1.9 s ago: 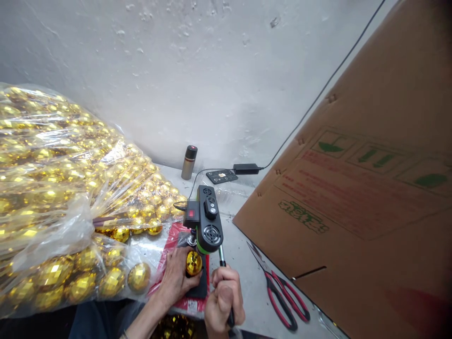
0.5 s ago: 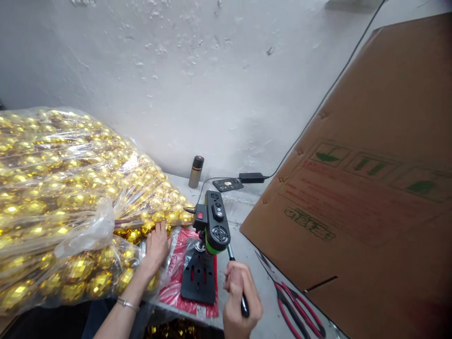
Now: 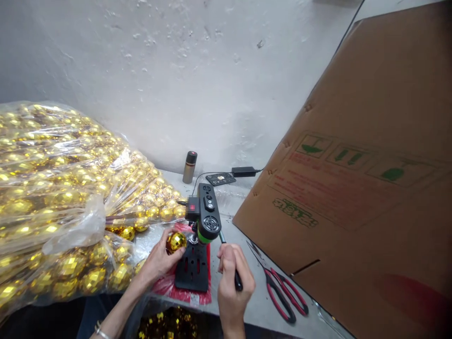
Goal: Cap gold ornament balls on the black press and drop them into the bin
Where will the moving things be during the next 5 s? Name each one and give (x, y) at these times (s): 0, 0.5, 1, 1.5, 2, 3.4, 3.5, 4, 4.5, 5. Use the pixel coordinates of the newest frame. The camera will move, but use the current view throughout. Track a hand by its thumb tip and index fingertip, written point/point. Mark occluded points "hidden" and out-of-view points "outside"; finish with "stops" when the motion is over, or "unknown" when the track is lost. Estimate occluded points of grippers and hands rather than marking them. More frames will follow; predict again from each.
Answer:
black press lever handle: (232, 266) (232, 265) (233, 266) (227, 274) (225, 278) (225, 278) (220, 279) (231, 270) stops
gold faceted ornament ball: (177, 244) (193, 259) (195, 257) (195, 260) (195, 260) (197, 259) (195, 259) (196, 261) hidden hidden
left hand: (181, 246)/(177, 231) (195, 266)/(193, 253) (200, 263)/(194, 254) (199, 266)/(196, 253) (197, 267)/(196, 254) (198, 267)/(196, 253) (199, 267)/(196, 253) (198, 270)/(197, 253) (170, 236)/(170, 228) (177, 218)/(173, 210)
right hand: (227, 250)/(218, 268) (228, 250)/(218, 266) (228, 250)/(217, 265) (224, 263)/(214, 276) (223, 272)/(211, 281) (222, 273)/(211, 283) (220, 275)/(209, 285) (227, 259)/(215, 270) (224, 259)/(215, 275) (224, 260)/(215, 277)

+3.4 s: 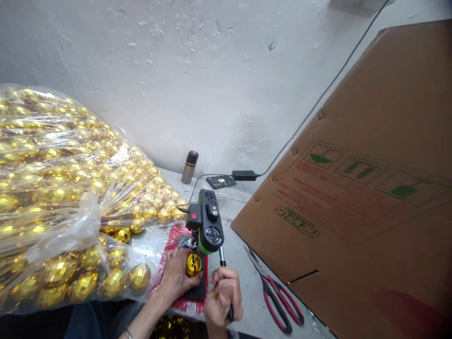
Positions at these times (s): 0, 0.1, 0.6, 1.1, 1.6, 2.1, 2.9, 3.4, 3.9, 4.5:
black press lever handle: (226, 288) (220, 289) (234, 282) (231, 284) (231, 283) (237, 279) (234, 282) (228, 288) stops
gold faceted ornament ball: hidden hidden hidden hidden (169, 218) (183, 254) (193, 264) stops
left hand: (195, 272)/(193, 257) (195, 272)/(193, 257) (195, 275)/(194, 256) (166, 238)/(167, 229) (175, 220)/(170, 211) (184, 251)/(184, 240) (196, 269)/(192, 252) stops
right hand: (223, 284)/(210, 293) (221, 285)/(208, 295) (230, 270)/(217, 281) (227, 270)/(216, 287) (227, 271)/(217, 289) (232, 263)/(220, 278) (229, 269)/(218, 281) (225, 280)/(212, 290) (224, 283)/(210, 291) (225, 285)/(210, 291)

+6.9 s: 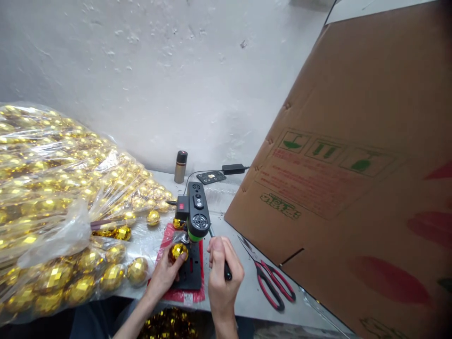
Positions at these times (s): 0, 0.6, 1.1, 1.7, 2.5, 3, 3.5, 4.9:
black press lever handle: (221, 257) (221, 262) (215, 272) (215, 273) (210, 272) (222, 258) (217, 265) (219, 263)
gold faceted ornament ball: (179, 253) (187, 258) (188, 259) (188, 259) (188, 258) (187, 263) hidden hidden
gold faceted ornament ball: (153, 218) (153, 218) (153, 218) (153, 218) (153, 218) (153, 218) (151, 216) (171, 245)
left hand: (185, 250)/(179, 245) (191, 265)/(187, 248) (190, 268)/(188, 250) (190, 268)/(189, 250) (190, 267)/(188, 249) (188, 278)/(187, 253) (150, 215)/(150, 212) (172, 232)/(173, 233)
right hand: (218, 241)/(208, 258) (216, 251)/(206, 265) (213, 266)/(202, 278) (213, 268)/(202, 278) (211, 269)/(200, 281) (215, 248)/(207, 261) (214, 254)/(206, 269) (215, 250)/(206, 265)

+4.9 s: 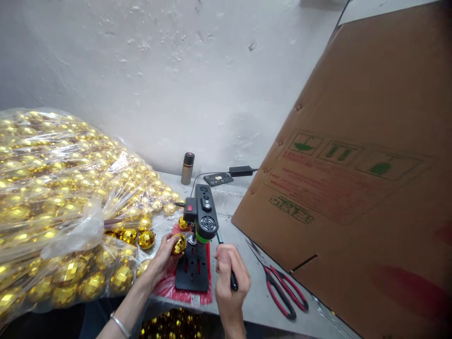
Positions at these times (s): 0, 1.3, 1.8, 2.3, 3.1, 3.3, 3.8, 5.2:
black press lever handle: (227, 265) (223, 273) (223, 275) (223, 276) (223, 275) (222, 275) (229, 266) (223, 274)
gold faceted ornament ball: (179, 245) (195, 258) stops
left hand: (179, 233)/(180, 234) (199, 269)/(196, 251) stops
right hand: (223, 252)/(215, 266) (222, 265)/(211, 278) (220, 269)/(209, 280) (221, 270)/(210, 282) (220, 269)/(210, 281) (220, 269)/(210, 280) (226, 253)/(214, 263) (221, 266)/(210, 278)

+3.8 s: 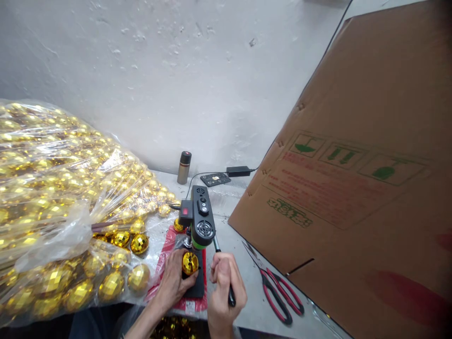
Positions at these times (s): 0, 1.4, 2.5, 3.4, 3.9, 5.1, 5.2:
black press lever handle: (225, 275) (219, 281) (218, 283) (218, 282) (217, 283) (213, 284) (212, 283)
right hand: (223, 261)/(209, 271) (217, 272)/(205, 286) (216, 277)/(204, 288) (216, 278)/(204, 288) (217, 278)/(204, 288) (210, 282)/(199, 289) (211, 283)/(199, 289)

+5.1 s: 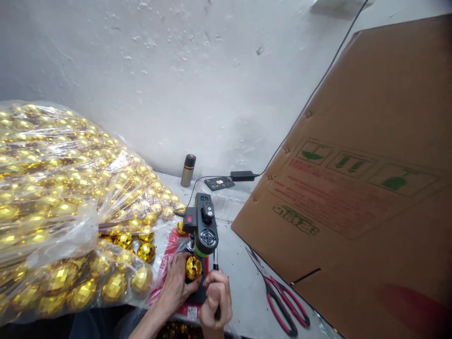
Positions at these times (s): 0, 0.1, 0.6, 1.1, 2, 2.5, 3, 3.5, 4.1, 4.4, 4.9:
black press lever handle: (216, 290) (215, 290) (231, 279) (227, 283) (226, 283) (225, 282) (227, 284) stops
gold faceted ornament ball: (194, 267) (192, 267) (189, 276) (177, 325) hidden hidden hidden hidden hidden hidden hidden
gold faceted ornament ball: (146, 252) (146, 252) (146, 252) (146, 252) (146, 252) (154, 259) (171, 292) (183, 270) (190, 266) (190, 262) (191, 267)
left hand: (195, 278)/(192, 259) (195, 278)/(192, 259) (192, 285)/(186, 263) (181, 338)/(176, 304) outside/(170, 330) (156, 263)/(159, 249) (174, 289)/(172, 269) (187, 273)/(183, 255) (188, 277)/(190, 255) (190, 274)/(190, 252) (191, 280)/(191, 256)
right hand: (213, 289)/(202, 295) (214, 289)/(203, 295) (227, 263)/(214, 275) (226, 268)/(212, 279) (224, 269)/(212, 281) stops

